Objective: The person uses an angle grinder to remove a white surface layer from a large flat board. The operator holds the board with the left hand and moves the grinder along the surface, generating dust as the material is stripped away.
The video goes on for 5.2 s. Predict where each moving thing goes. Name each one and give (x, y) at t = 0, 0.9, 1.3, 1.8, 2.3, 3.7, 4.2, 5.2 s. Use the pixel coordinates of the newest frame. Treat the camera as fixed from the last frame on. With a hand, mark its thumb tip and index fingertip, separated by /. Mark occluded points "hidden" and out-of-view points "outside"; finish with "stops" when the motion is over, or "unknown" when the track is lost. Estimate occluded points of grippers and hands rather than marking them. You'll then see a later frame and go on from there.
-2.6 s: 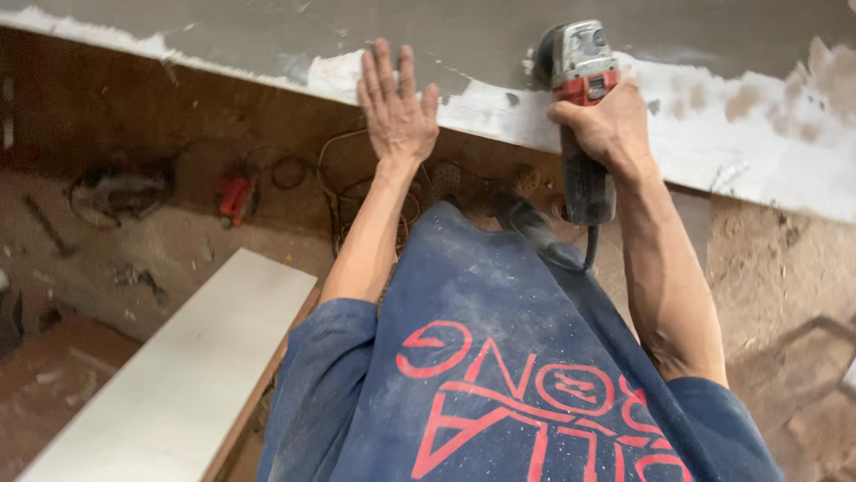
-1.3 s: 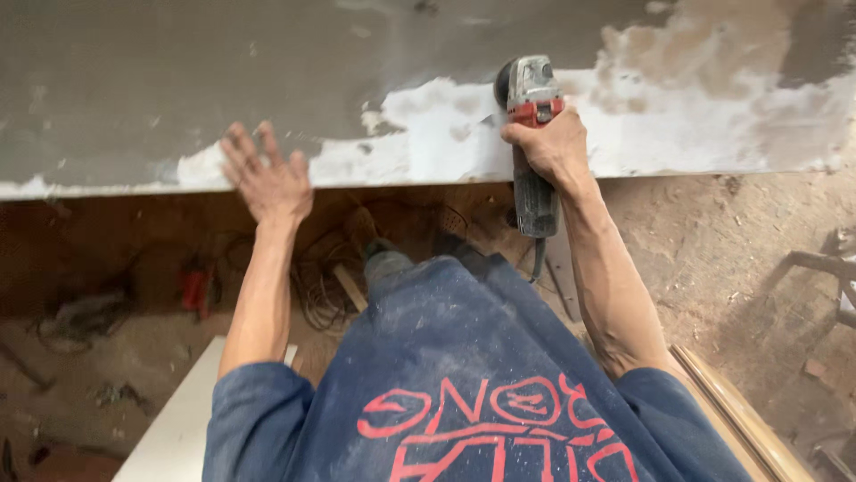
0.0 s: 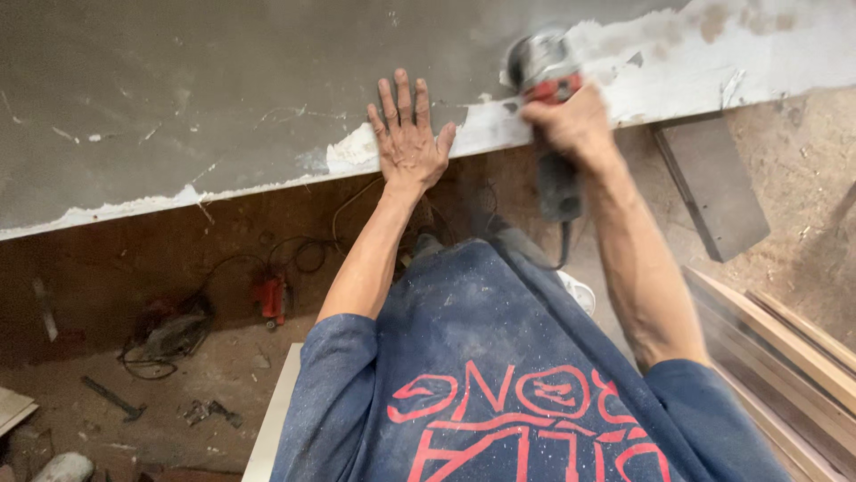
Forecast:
red and black angle grinder: (554, 123) (508, 135) (599, 99) (699, 75) (742, 52) (752, 33) (595, 85) outside
left hand: (452, 126)/(417, 78) (447, 126)/(412, 75) (455, 126)/(416, 74) (479, 116)/(443, 59) (487, 112)/(448, 54) (502, 95)/(466, 34) (501, 89)/(464, 30) (391, 63)/(321, 43)
right hand: (522, 121)/(540, 105) (482, 140)/(516, 110) (574, 85)/(605, 74) (683, 49)/(717, 44) (729, 15)/(774, 17) (726, 6)/(735, 3) (572, 80)/(599, 65) outside

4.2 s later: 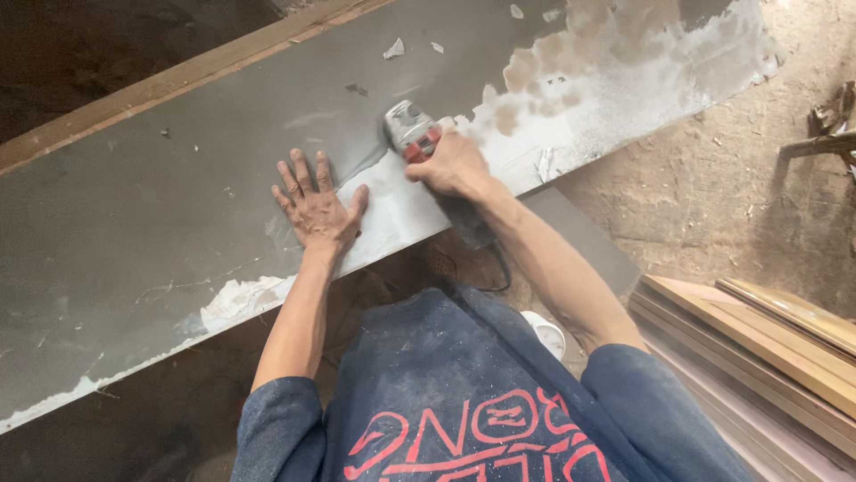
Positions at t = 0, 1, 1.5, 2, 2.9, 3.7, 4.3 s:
red and black angle grinder: (439, 171) (281, 133) (261, 172) (534, 9) outside outside (586, 30)
left hand: (365, 191)/(319, 153) (256, 200)/(190, 201) (294, 238)/(231, 237) (431, 146)/(373, 123) (463, 118)/(410, 88) stops
right hand: (413, 175)/(440, 152) (242, 141)/(256, 122) (225, 181)/(224, 155) outside outside outside (566, 23)/outside

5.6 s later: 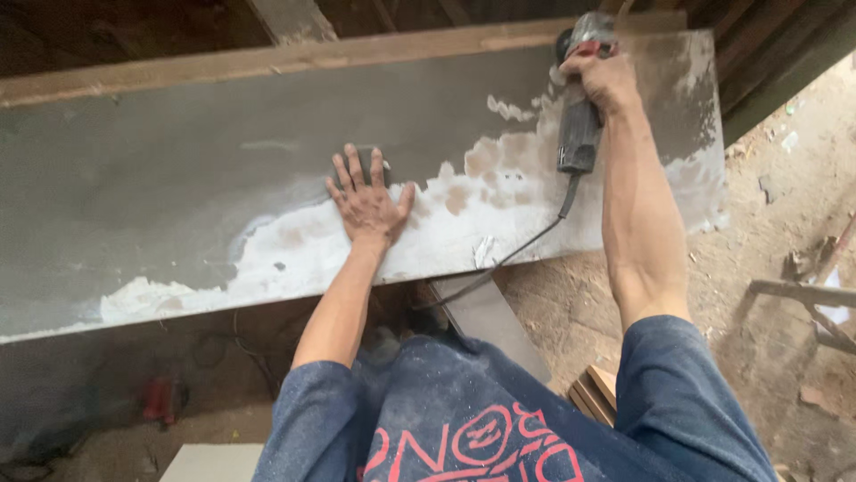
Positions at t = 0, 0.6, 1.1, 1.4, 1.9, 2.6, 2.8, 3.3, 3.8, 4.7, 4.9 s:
red and black angle grinder: (582, 92) (539, 105) (571, 96) (545, 106) (513, 116) (493, 190) (549, 182) (545, 166) (513, 175) (552, 132) (540, 131)
right hand: (558, 63)/(571, 62) (510, 84)/(541, 73) (551, 71)/(572, 63) (520, 82)/(539, 72) (476, 95)/(509, 70) (474, 186)/(504, 157) (527, 175)/(558, 151) (527, 156)/(549, 141) (490, 166)/(514, 146) (530, 111)/(538, 104) (521, 110)/(544, 95)

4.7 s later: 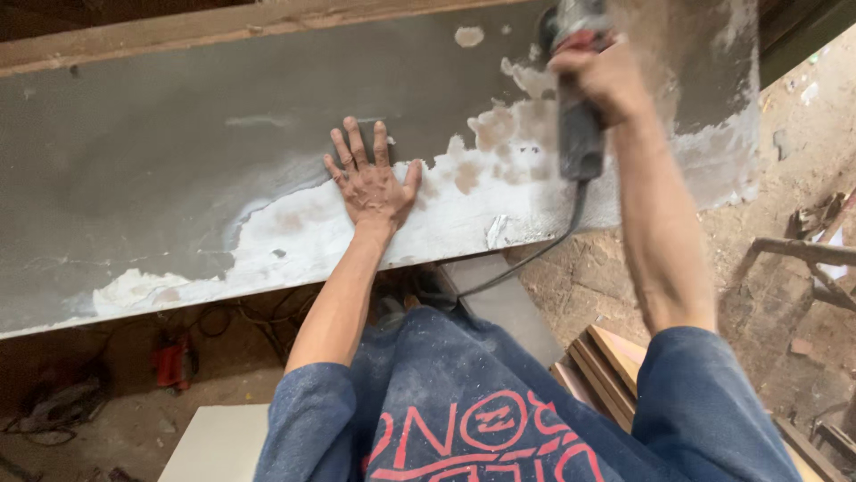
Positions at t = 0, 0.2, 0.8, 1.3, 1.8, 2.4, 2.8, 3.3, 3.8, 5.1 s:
red and black angle grinder: (579, 88) (565, 87) (475, 90) (573, 67) (585, 62) (476, 115) (510, 158) (399, 174) (492, 195) (546, 131)
left hand: (418, 167)/(376, 120) (419, 168)/(378, 121) (415, 170)/(376, 125) (413, 173)/(374, 127) (416, 171)/(377, 124) (409, 168)/(368, 124) (405, 156)/(371, 114) (294, 203)/(248, 173) (334, 210)/(280, 168) (389, 183)/(355, 130)
right hand: (555, 64)/(564, 55) (545, 62)/(572, 43) (444, 79)/(486, 43) (545, 48)/(559, 39) (560, 32)/(574, 25) (448, 105)/(489, 75) (488, 151)/(518, 126) (370, 176)/(389, 159) (462, 175)/(493, 158) (509, 108)/(525, 98)

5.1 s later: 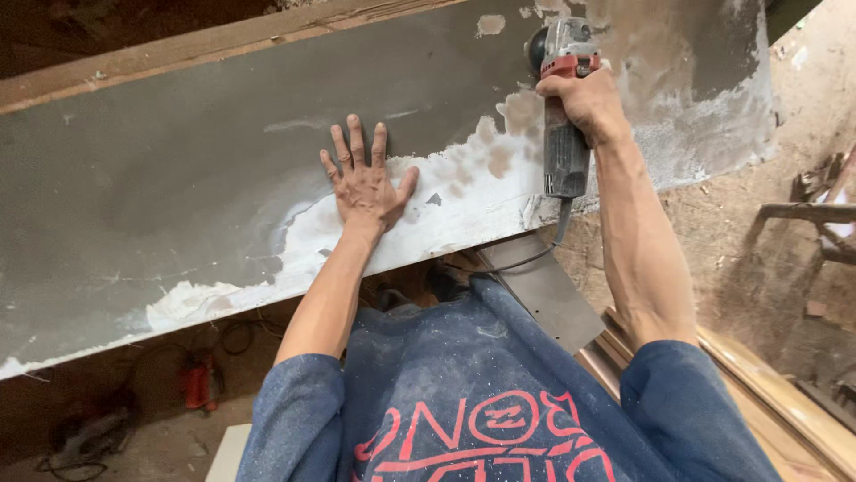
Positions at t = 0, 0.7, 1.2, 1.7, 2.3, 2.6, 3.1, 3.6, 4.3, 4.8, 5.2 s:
red and black angle grinder: (566, 106) (535, 86) (569, 59) (416, 39) (319, 169) (364, 206) (353, 232) (351, 194) (261, 269) (305, 283) (319, 293)
left hand: (415, 173)/(378, 124) (414, 172)/(376, 122) (410, 173)/(372, 123) (379, 117)/(328, 77) (215, 229)/(160, 218) (204, 241)/(135, 244) (216, 242)/(148, 236) (208, 233)/(156, 222) (157, 239)/(109, 212) (171, 249)/(106, 228) (177, 249)/(112, 227)
right hand: (529, 87)/(542, 77) (510, 75)/(529, 54) (543, 44)/(567, 22) (386, 31)/(396, 6) (296, 178)/(305, 152) (334, 212)/(348, 187) (327, 245)/(353, 196) (325, 207)/(340, 184) (233, 279)/(263, 227) (281, 284)/(321, 255) (299, 291)/(348, 256)

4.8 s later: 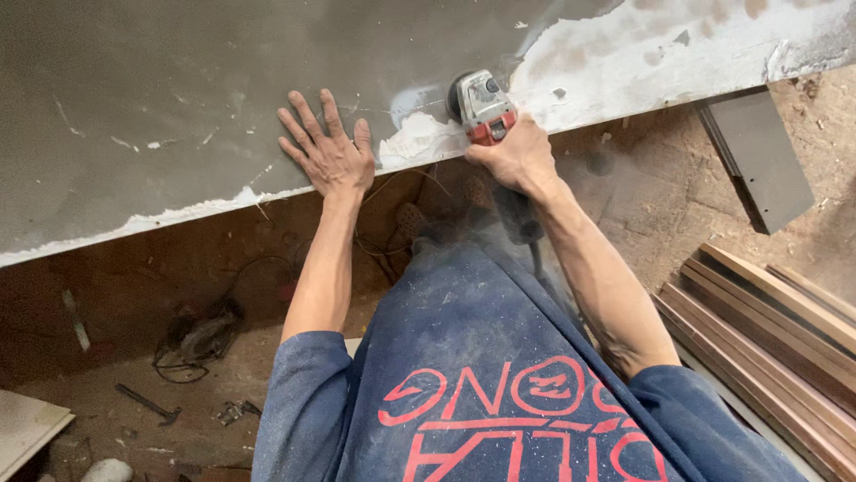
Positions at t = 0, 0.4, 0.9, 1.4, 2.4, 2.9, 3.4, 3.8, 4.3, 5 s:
red and black angle grinder: (498, 155) (510, 167) (544, 166) (509, 159) (627, 80) (663, 42) (572, 75) (486, 117) (650, 54) (515, 93)
left hand: (364, 114)/(320, 77) (369, 114)/(325, 78) (371, 109)/(323, 74) (373, 112)/(329, 73) (408, 123)/(357, 80) (399, 114)/(347, 70) (387, 101)/(342, 57) (404, 98)/(360, 50) (397, 114)/(357, 69) (355, 92)/(325, 54)
right hand: (480, 151)/(512, 128) (495, 160)/(542, 129) (511, 157)/(550, 136) (485, 148)/(524, 124) (604, 63)/(643, 42) (635, 28)/(651, 13) (540, 66)/(563, 56) (462, 120)/(486, 92) (624, 42)/(650, 35) (484, 93)/(503, 71)

